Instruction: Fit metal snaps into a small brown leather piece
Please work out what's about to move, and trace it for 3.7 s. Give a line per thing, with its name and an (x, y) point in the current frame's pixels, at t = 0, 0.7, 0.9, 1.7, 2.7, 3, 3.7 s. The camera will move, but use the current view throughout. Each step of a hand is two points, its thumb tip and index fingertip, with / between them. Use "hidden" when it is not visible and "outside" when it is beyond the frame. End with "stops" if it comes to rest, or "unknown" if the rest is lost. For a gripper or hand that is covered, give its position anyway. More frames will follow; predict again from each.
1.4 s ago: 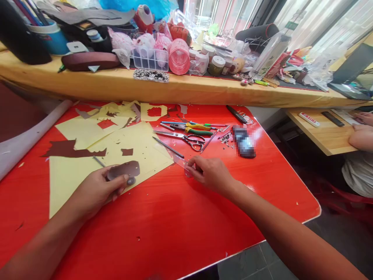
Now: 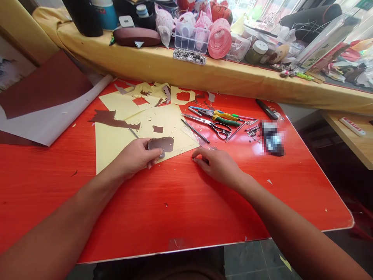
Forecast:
small metal snap: (194, 159) (193, 162) hidden hidden hidden (184, 169) hidden
right hand: (197, 160)/(194, 158) (197, 162)/(196, 163) (197, 165)/(196, 166) (190, 170)/(191, 170) (185, 170)/(185, 168) (189, 169)/(188, 169) (188, 171)/(189, 173)

